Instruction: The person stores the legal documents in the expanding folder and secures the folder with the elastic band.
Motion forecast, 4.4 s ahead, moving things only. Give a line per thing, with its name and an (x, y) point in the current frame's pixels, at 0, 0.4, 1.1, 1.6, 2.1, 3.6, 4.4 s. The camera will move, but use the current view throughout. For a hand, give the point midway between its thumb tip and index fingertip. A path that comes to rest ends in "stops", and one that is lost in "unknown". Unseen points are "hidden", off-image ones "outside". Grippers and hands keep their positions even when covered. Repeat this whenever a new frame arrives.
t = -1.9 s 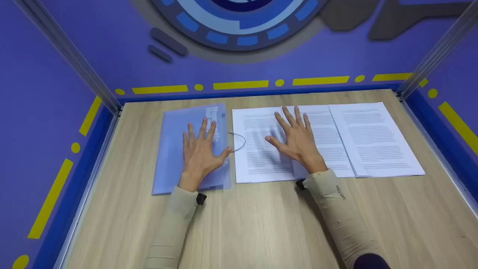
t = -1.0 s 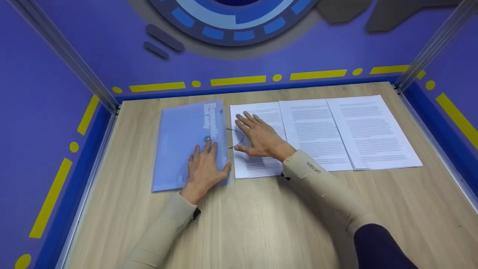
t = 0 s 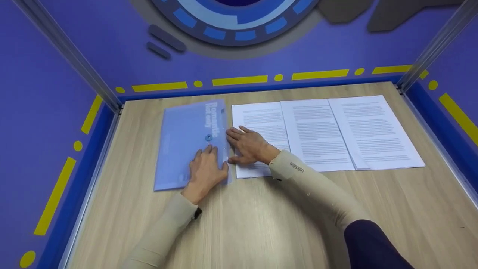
left hand: (224, 158) (222, 160) (208, 159) (203, 149) (193, 150) (179, 147) (183, 148)

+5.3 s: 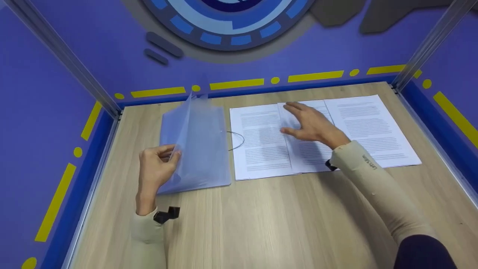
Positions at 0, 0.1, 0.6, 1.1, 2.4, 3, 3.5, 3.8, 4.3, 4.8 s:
stack of printed white documents: (372, 130) (372, 130) (372, 130) (372, 130) (370, 131) (370, 131) (369, 130) (369, 130) (368, 129) (361, 123)
right hand: (284, 121) (292, 119) (331, 114) (365, 118) (394, 130) (398, 129) unknown

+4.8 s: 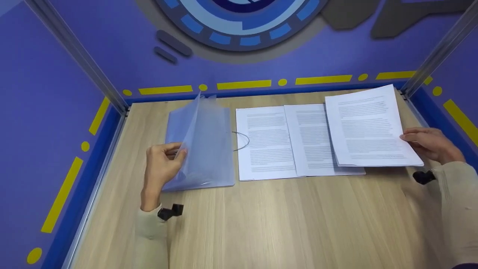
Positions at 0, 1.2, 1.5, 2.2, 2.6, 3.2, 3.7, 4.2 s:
stack of printed white documents: (369, 129) (328, 117) (319, 115) (290, 111) (268, 114) (242, 120) (231, 123) (226, 122)
right hand: (399, 137) (363, 124) (352, 123) (326, 116) (305, 114) (276, 116) (263, 116) (256, 116)

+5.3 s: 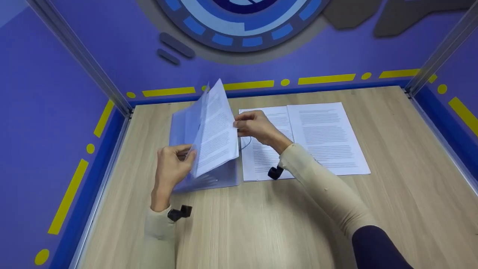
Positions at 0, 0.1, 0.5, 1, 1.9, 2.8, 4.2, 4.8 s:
stack of printed white documents: (214, 132) (214, 132) (210, 134) (207, 135) (202, 138) stops
right hand: (235, 127) (234, 127) (227, 131) (222, 131) (213, 136) (229, 132) (321, 120) (345, 130)

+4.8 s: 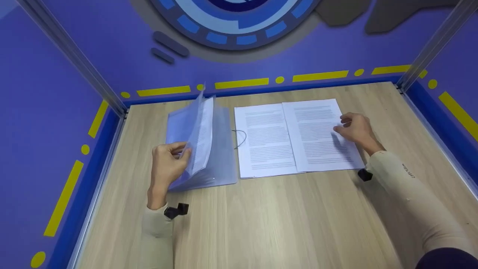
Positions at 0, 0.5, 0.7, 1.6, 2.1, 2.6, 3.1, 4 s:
stack of printed white documents: (320, 134) (320, 134) (320, 134) (320, 134) (321, 134) (321, 134) (322, 133) (315, 124)
right hand: (339, 126) (348, 132) (346, 134) (346, 135) (348, 134) (351, 134) (351, 133) (344, 129)

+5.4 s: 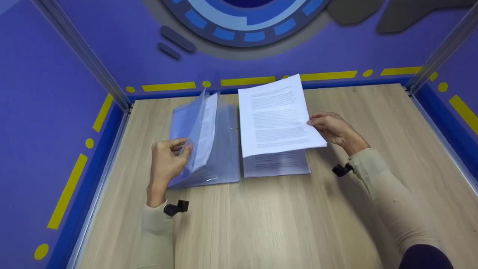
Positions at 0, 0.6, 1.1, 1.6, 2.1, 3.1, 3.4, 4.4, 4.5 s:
stack of printed white documents: (276, 117) (261, 120) (253, 122) (245, 125) (237, 126) (227, 128) (224, 130) (217, 132) (216, 132)
right hand: (308, 124) (294, 125) (285, 125) (276, 126) (269, 127) (255, 128) (250, 129) (237, 132) (236, 132)

